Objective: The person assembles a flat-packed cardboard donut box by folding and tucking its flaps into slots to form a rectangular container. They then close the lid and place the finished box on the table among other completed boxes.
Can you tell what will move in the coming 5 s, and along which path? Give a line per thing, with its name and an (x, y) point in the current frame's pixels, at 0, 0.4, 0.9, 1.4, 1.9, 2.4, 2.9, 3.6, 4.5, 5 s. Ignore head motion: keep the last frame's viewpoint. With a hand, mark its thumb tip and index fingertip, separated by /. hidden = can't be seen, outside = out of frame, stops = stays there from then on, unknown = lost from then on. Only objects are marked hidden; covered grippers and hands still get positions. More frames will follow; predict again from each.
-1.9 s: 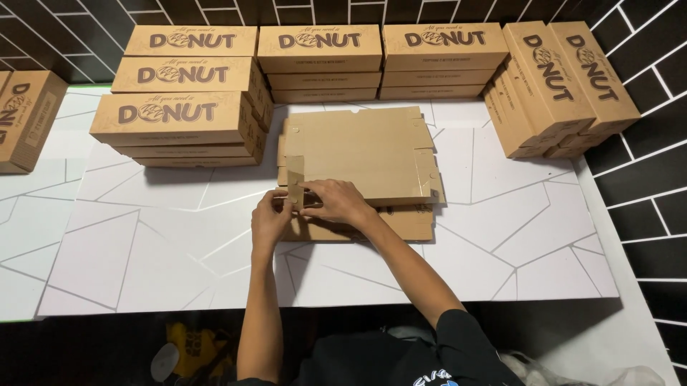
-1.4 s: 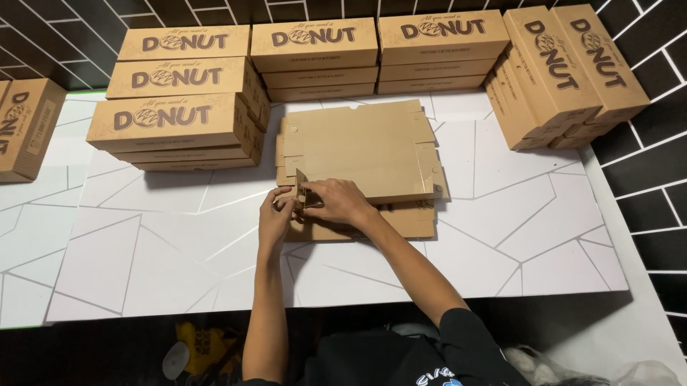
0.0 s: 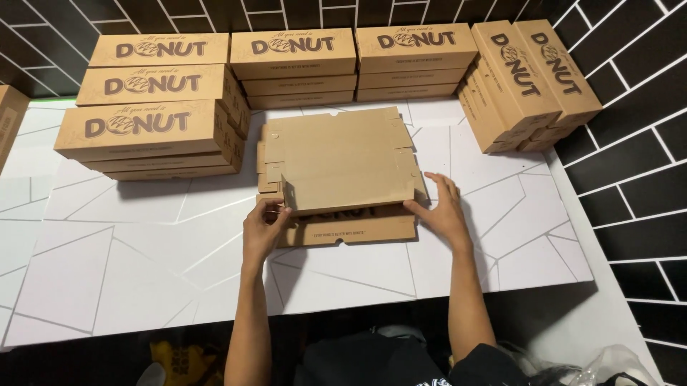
foldable brown cardboard donut box: (341, 161) (341, 163) (334, 163) (334, 163) (333, 163) (334, 162) (334, 163) (333, 163) (335, 172) (327, 175)
left hand: (294, 211)/(285, 203) (276, 206)/(270, 195) (390, 208)/(399, 187) (388, 203)/(394, 187) (390, 201)/(394, 186) (395, 202)/(396, 186) (395, 202)/(398, 187) (393, 203)/(391, 185) (356, 200)/(345, 183) (273, 187)/(243, 176)
right hand: (400, 203)/(425, 176) (404, 206)/(414, 187) (403, 208)/(408, 192) (405, 191)/(411, 178) (403, 189)/(409, 178) (403, 188)/(409, 179) (404, 188)/(410, 181) (399, 189)/(400, 185) (411, 194)/(415, 193) (384, 178)/(409, 170)

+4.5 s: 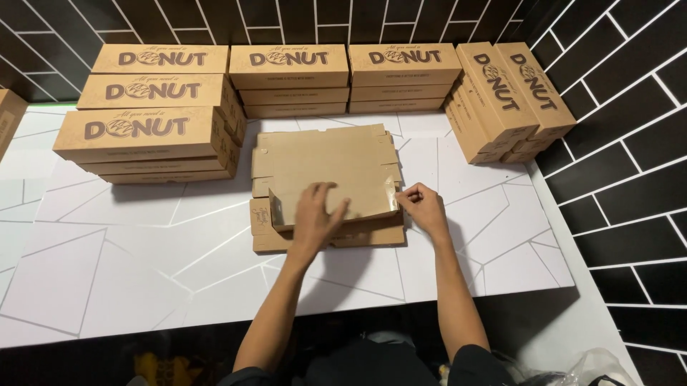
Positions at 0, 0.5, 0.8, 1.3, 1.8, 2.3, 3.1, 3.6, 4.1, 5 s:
foldable brown cardboard donut box: (327, 176) (319, 178) (322, 178) (327, 178) (327, 181) (328, 180) (330, 176) (334, 182) (333, 196) (337, 186)
left hand: (346, 201)/(336, 185) (267, 188)/(238, 178) (267, 194)/(241, 183) (275, 200)/(263, 173) (275, 200)/(272, 176) (275, 198)/(263, 181) (268, 174)/(277, 165) (272, 179)/(278, 184) (273, 202)/(271, 189) (281, 201)/(272, 196)
right hand: (399, 198)/(403, 197) (374, 180)/(398, 175) (382, 186)/(398, 180) (388, 186)/(398, 168) (387, 185)/(383, 171) (375, 177)/(388, 171) (388, 164)/(385, 165) (396, 174)/(395, 182) (398, 201)/(403, 193) (283, 211)/(279, 191)

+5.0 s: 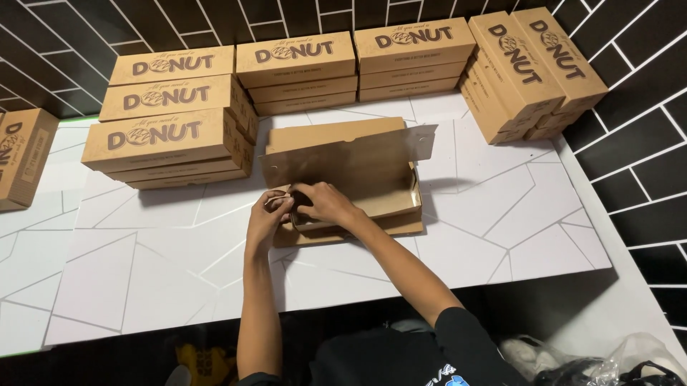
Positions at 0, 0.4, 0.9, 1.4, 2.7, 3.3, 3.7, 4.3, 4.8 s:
left hand: (295, 199)/(286, 194) (292, 198)/(284, 192) (290, 200)/(283, 193) (294, 200)/(290, 197) (381, 200)/(378, 190) (411, 184)/(398, 182) (412, 183)/(400, 177) stops
right hand: (297, 209)/(292, 190) (290, 206)/(298, 198) (285, 201)/(309, 205) (285, 199)/(300, 201) (412, 189)/(412, 182) (417, 181)/(414, 179) (416, 177)/(412, 173) (412, 180)/(411, 177) (409, 182)/(408, 179)

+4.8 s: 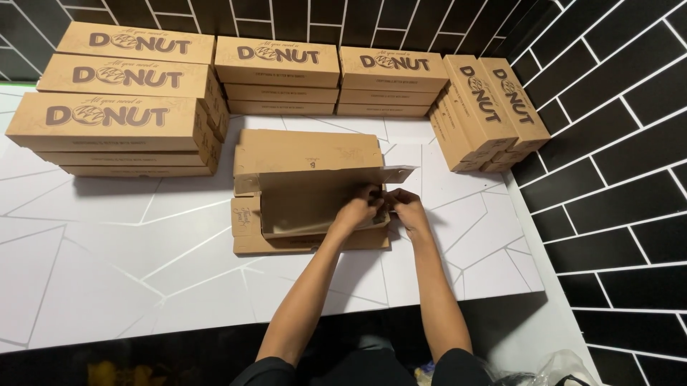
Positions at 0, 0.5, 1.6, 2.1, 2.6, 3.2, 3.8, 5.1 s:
foldable brown cardboard donut box: (320, 199) (322, 204) (321, 207) (321, 199) (311, 210) (347, 161) (336, 176) (314, 185)
left hand: (384, 201)/(377, 191) (348, 214)/(344, 206) (257, 211)/(255, 214) (261, 216)/(254, 213) (260, 227)/(254, 227) (277, 212)/(268, 204) (287, 217)/(276, 208) (290, 230)/(272, 202)
right hand: (381, 199)/(380, 196) (385, 192)/(400, 185) (385, 205)/(390, 199) (387, 209)/(390, 213) (332, 207)/(343, 177) (367, 163)/(389, 156) (327, 227)/(325, 222) (364, 210)/(381, 185)

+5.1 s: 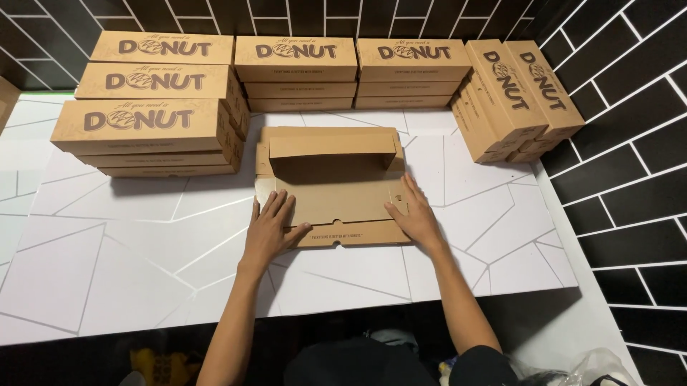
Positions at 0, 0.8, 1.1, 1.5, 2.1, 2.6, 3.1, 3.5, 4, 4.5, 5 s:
left hand: (312, 224)/(294, 197) (298, 202)/(289, 204) (315, 203)/(308, 204) (316, 222)/(317, 207) stops
right hand: (386, 203)/(402, 178) (373, 198)/(382, 188) (370, 198)/(371, 191) (325, 220)/(332, 199) (356, 202)/(368, 185) (372, 201)/(376, 184) (333, 206)/(339, 189) (364, 200)/(370, 183) (343, 202)/(351, 187) (386, 194)/(391, 179) (321, 212)/(325, 196)

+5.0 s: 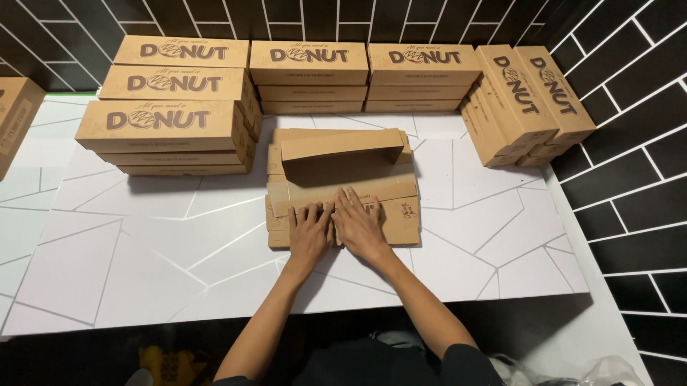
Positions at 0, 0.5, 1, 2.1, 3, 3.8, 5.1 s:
foldable brown cardboard donut box: (342, 169) (343, 171) (341, 169) (341, 170) (340, 170) (346, 184) (349, 187)
left hand: (331, 221)/(331, 206) (335, 219)/(333, 205) (329, 221)/(330, 205) (330, 221)/(330, 205) (329, 219)/(328, 205) (280, 205)/(267, 201) (296, 223)/(285, 202)
right hand: (332, 213)/(335, 197) (397, 196)/(403, 184) (351, 212)/(351, 197) (400, 199)/(403, 186) (389, 197)/(400, 178) (356, 249)/(361, 228) (400, 207)/(404, 183)

